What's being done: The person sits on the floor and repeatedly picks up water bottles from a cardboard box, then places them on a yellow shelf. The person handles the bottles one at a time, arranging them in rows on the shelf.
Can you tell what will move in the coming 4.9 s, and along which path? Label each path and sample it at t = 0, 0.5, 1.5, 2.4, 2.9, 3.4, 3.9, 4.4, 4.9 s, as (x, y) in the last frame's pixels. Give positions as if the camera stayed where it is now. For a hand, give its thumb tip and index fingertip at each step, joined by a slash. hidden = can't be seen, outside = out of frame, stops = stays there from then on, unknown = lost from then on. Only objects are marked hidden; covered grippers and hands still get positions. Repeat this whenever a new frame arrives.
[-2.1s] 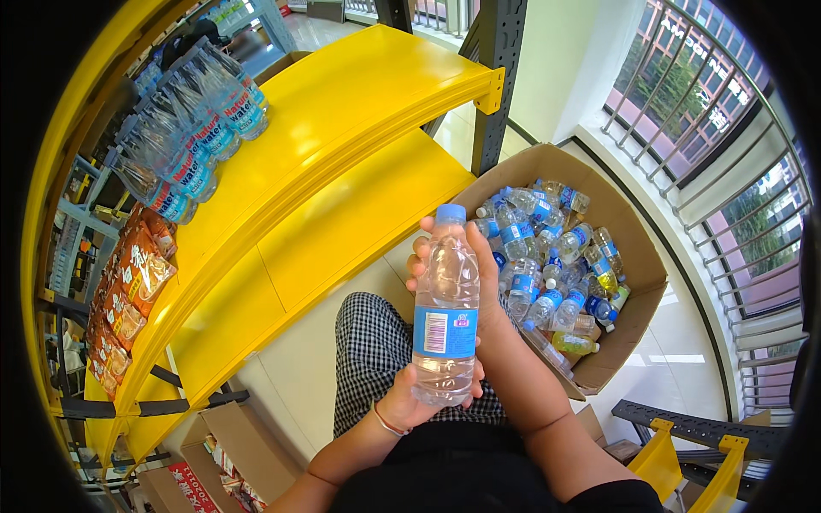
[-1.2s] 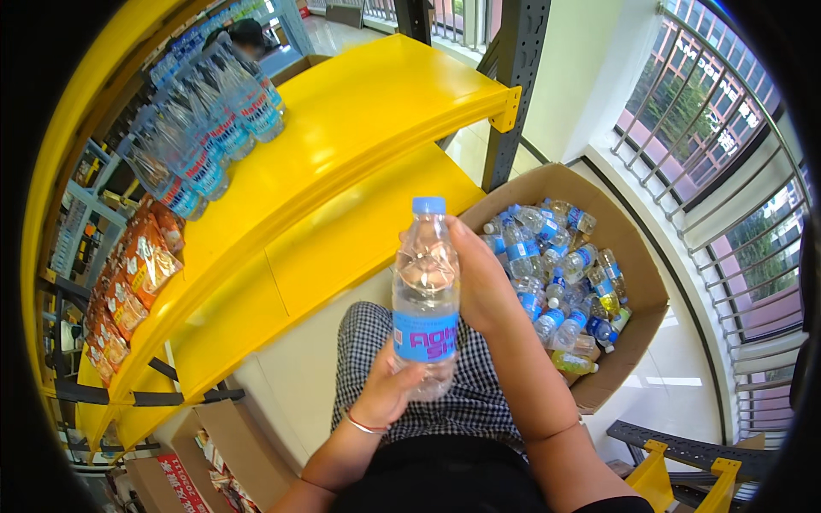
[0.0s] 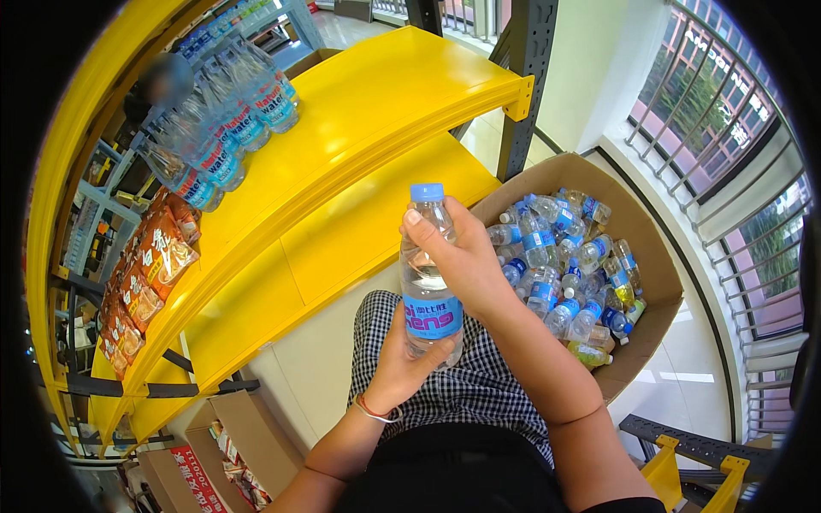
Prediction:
clear water bottle with blue and magenta label: (431, 276) (399, 279) (299, 107) (316, 59) (310, 51) (304, 55) (304, 54) (306, 53) (318, 53)
left hand: (451, 337)/(434, 298) (427, 330)/(428, 296) (329, 140)/(317, 126) (343, 89)/(309, 83) (338, 85)/(307, 84) (335, 86)/(307, 86) (336, 89)/(305, 89) (336, 85)/(307, 88) (340, 97)/(320, 77)
right hand: (414, 215)/(409, 218) (427, 206)/(403, 203) (331, 147)/(336, 89) (331, 98)/(342, 70) (324, 88)/(332, 62) (326, 91)/(330, 66) (322, 89)/(329, 64) (320, 89)/(333, 62) (347, 105)/(366, 76)

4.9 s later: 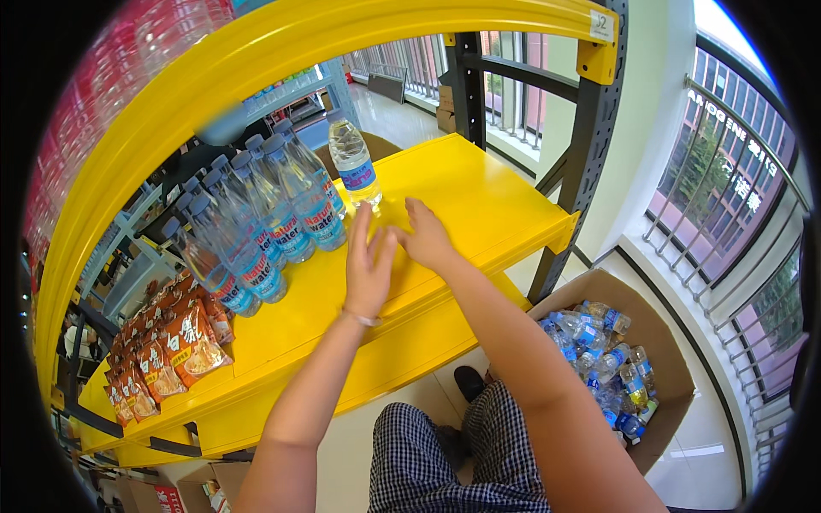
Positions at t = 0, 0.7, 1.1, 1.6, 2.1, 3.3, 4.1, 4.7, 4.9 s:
clear water bottle with blue and magenta label: hidden (560, 411) (560, 411) (560, 411) (560, 411) (561, 411) (560, 410) (538, 401) (536, 401)
left hand: (389, 237)/(368, 206) outside (410, 512)/(408, 508) (377, 508)/(376, 504) (481, 364)/(484, 356) (555, 381)/(542, 374) (533, 453)/(547, 436) (507, 445)/(508, 416) (531, 458)/(507, 413)
right hand: (389, 232)/(408, 199) outside/(558, 509) outside outside (569, 437)/(572, 433) (569, 433)/(578, 412) (586, 349)/(562, 343) (540, 340)/(525, 346) (538, 337)/(519, 346)

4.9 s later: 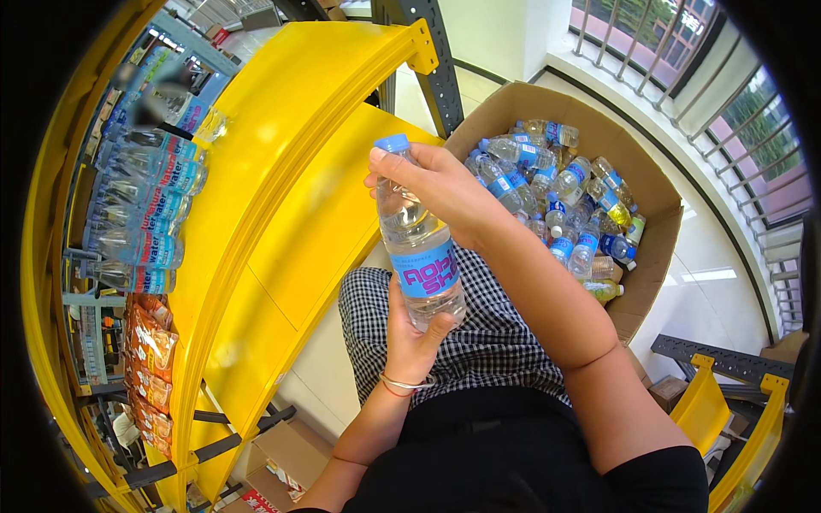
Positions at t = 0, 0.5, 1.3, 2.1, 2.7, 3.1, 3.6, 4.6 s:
clear water bottle with blue and magenta label: (418, 237) (413, 257) (381, 236) (397, 231) (365, 212) (282, 201) (212, 110) (229, 71)
left hand: (449, 315)/(415, 263) (367, 323)/(457, 292) (428, 301)/(399, 255) (364, 280)/(381, 252) (416, 284)/(357, 236) (291, 253)/(330, 215) (243, 138)/(246, 119) (256, 104)/(226, 97)
right hand: (375, 156)/(374, 178) (419, 153)/(363, 171) (358, 157)/(353, 167) (378, 140)/(349, 158) (334, 144)/(338, 148) (301, 193)/(306, 145) (255, 182)/(247, 116) (259, 105)/(258, 76)

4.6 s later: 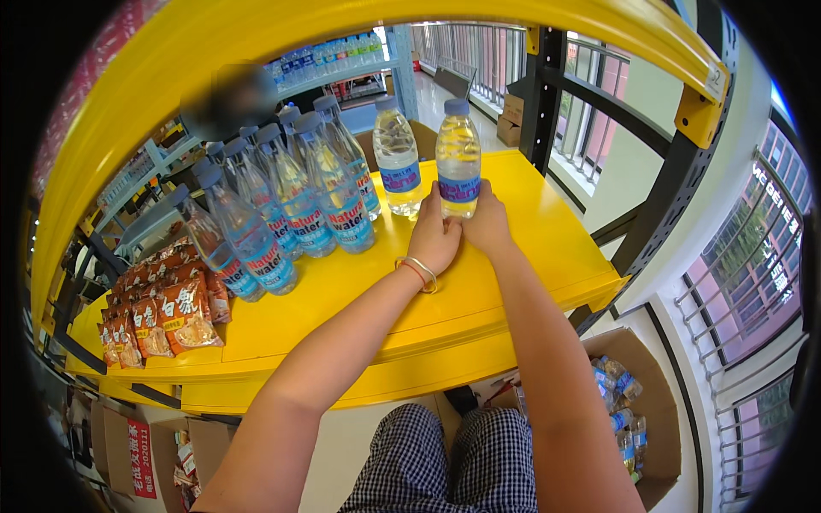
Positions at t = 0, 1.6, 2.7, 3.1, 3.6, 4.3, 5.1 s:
clear water bottle with blue and magenta label: (458, 162) (441, 151) stops
clear water bottle with blue label and purple script: (568, 405) (568, 405) (568, 405) (554, 393) (554, 396) (572, 421) (501, 488)
left hand: (456, 219)/(434, 181) (441, 209)/(424, 177) (554, 425)/(556, 414) (552, 420)/(538, 414) (560, 415)/(554, 415) (563, 454)/(558, 431) (446, 499)/(505, 506)
right hand: (453, 218)/(472, 190) (435, 204)/(462, 171) (562, 467)/(567, 460) (545, 397)/(559, 388) (542, 397)/(560, 381) (585, 396)/(591, 375) (550, 442)/(515, 425)

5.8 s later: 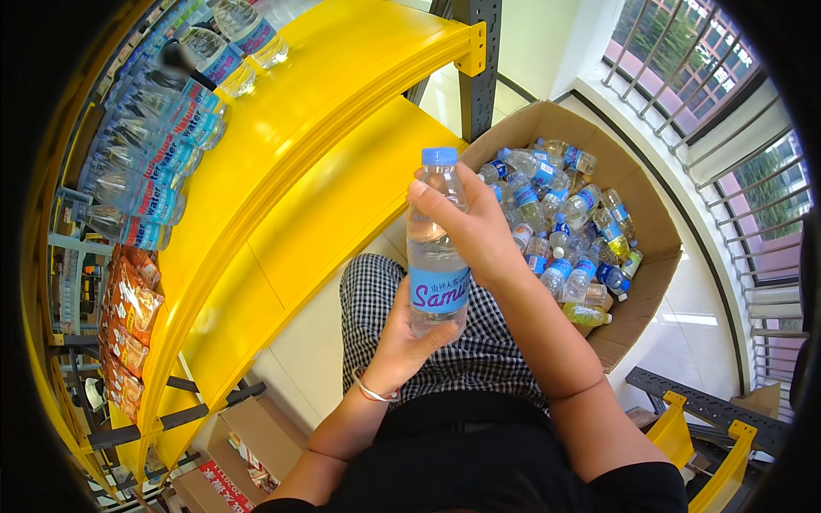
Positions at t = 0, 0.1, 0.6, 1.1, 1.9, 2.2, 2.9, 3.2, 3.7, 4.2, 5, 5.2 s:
clear water bottle with blue label and purple script: (439, 246) (437, 247) (431, 262) (428, 254) (411, 231) (415, 241) (320, 85) (285, 46) (315, 35) (313, 8) outside outside
left hand: (451, 321)/(434, 272) (453, 320)/(438, 274) (373, 320)/(473, 290) (388, 291)/(464, 287) (413, 293)/(407, 252) (359, 293)/(440, 268) (336, 145)/(345, 115) (307, 78)/(309, 62) (336, 72)/(313, 51) (331, 38)/(306, 32) (329, 23)/(305, 33) (331, 22)/(298, 33)
right hand: (419, 188)/(419, 181) (418, 189)/(420, 183) (453, 179)/(408, 174) (444, 174)/(407, 171) (435, 169)/(419, 154) (432, 177)/(393, 175) (286, 47)/(300, 31) (303, 97)/(316, 37) (330, 95)/(338, 46) (330, 52)/(339, 23) (326, 3)/(320, 13) (315, 19)/(320, 9)

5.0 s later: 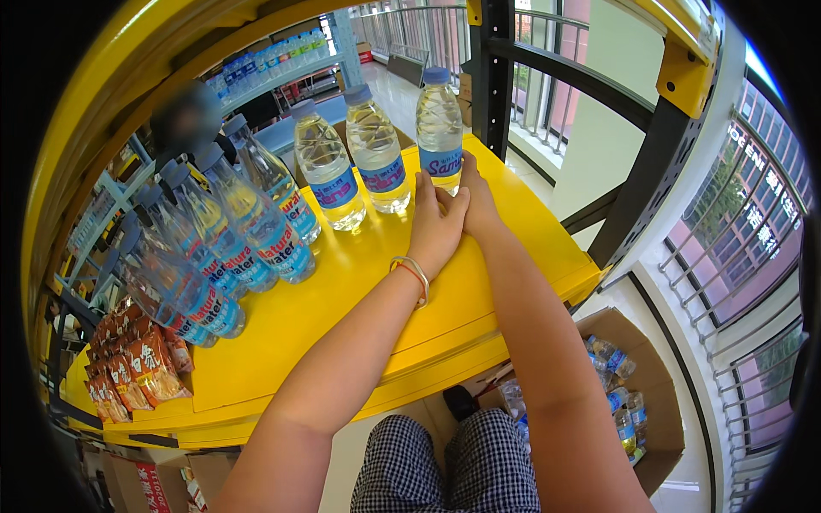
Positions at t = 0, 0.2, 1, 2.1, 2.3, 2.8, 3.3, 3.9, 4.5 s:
clear water bottle with blue label and purple script: (440, 135) (435, 135) (426, 136) (424, 143) stops
clear water bottle with blue cap and barcode label: (528, 390) (528, 390) (528, 390) (528, 390) (528, 390) (528, 390) (521, 386) (583, 402) outside
left hand: (464, 191)/(427, 176) (468, 193)/(423, 176) (470, 201)/(419, 181) (529, 441)/(535, 425) (567, 448)/(577, 429) (521, 417)/(519, 410) (526, 401)/(524, 399) (547, 431)/(547, 389) outside
right hand: (464, 156)/(450, 158) (447, 170)/(452, 155) (427, 192)/(448, 158) (544, 496)/(547, 489) (538, 466)/(542, 459) (536, 406)/(544, 396) (497, 400)/(488, 393) (585, 399)/(593, 377) (568, 437)/(533, 439)

